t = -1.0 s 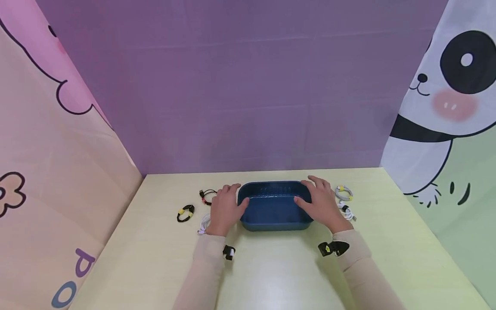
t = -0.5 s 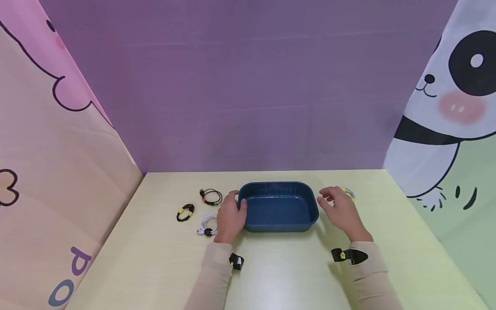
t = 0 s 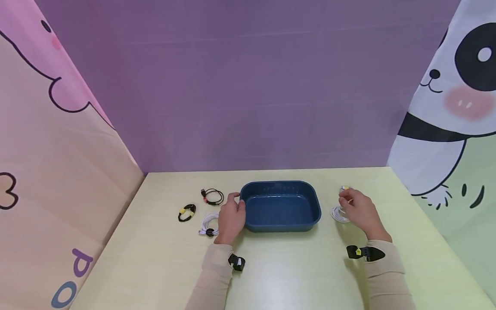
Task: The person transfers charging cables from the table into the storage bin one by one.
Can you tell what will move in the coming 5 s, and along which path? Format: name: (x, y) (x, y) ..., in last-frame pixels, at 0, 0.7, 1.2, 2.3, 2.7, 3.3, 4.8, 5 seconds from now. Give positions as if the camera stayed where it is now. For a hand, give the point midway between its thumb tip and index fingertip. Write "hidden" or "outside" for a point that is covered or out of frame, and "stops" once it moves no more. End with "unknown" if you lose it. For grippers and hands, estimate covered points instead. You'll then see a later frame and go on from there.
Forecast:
white coiled cable with black tie: (342, 214) (342, 214) (342, 214) (344, 214) (342, 213) (341, 211) (340, 205) (339, 204)
right hand: (331, 196) (343, 202) (343, 208) (341, 210) (340, 209) (340, 205) (338, 200) (337, 199)

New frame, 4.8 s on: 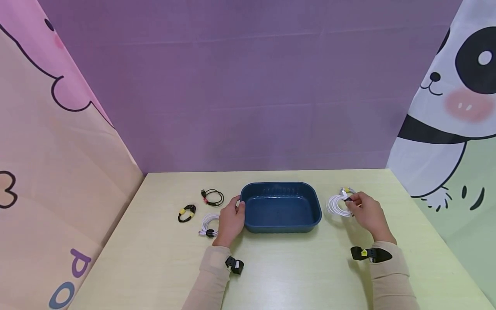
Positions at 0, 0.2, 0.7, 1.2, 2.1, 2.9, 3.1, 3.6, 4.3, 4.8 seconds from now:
white coiled cable with black tie: (341, 206) (340, 205) (338, 203) (336, 202) (333, 200) (330, 200) (329, 199) (328, 199) (322, 200) (318, 202)
right hand: (338, 201) (338, 200) (337, 199) (335, 197) (332, 194) (330, 193) (329, 193) (328, 193) (322, 194) (319, 195)

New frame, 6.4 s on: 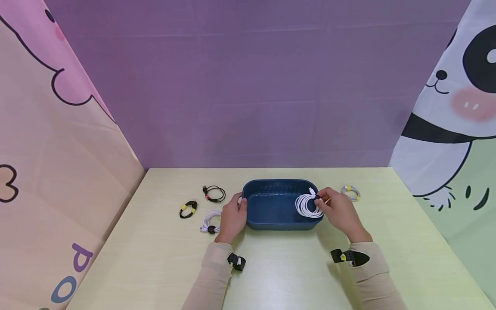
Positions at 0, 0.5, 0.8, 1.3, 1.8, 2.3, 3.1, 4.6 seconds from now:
white coiled cable with black tie: (308, 205) (305, 207) (303, 209) (300, 211) (299, 210) (298, 210) stops
right hand: (308, 198) (305, 199) (301, 202) (299, 203) (297, 204) (295, 202) (295, 204) (294, 207)

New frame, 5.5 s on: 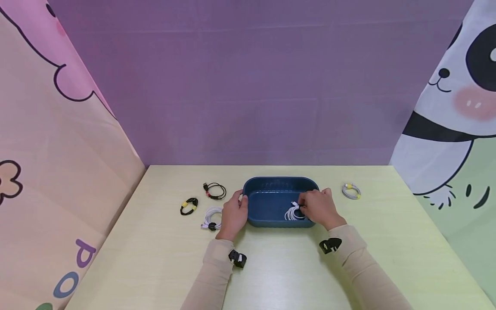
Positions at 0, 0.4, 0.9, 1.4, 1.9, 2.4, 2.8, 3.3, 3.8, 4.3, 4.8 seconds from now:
right hand: (292, 205) (294, 206) (293, 206) (293, 205) (292, 201) (293, 198) (294, 194) (312, 188) (331, 190) (338, 195) (338, 198)

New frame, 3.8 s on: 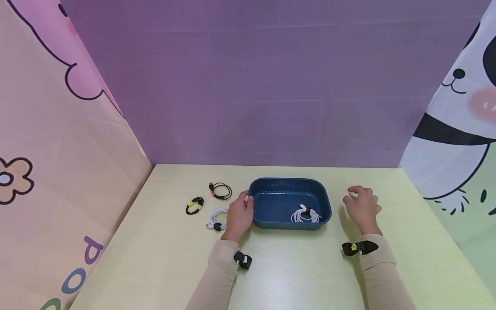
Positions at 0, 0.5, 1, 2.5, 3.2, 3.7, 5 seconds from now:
right hand: (338, 192) (345, 197) (345, 201) (349, 207) (350, 207) (349, 202) (342, 198)

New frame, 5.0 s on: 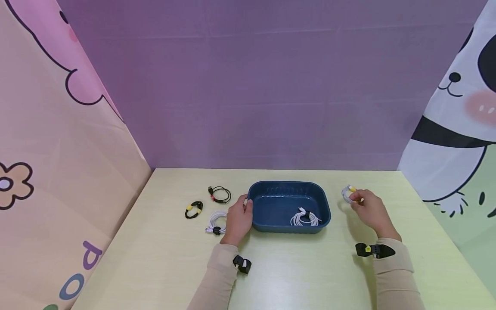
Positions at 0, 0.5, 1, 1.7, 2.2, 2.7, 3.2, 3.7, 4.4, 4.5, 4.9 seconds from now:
gray coiled cable with yellow tie: (350, 194) (346, 194) (345, 194) (343, 192) (341, 191) (338, 191) (338, 191) (337, 190) (335, 188) stops
right hand: (342, 201) (339, 201) (338, 199) (336, 198) (334, 197) stops

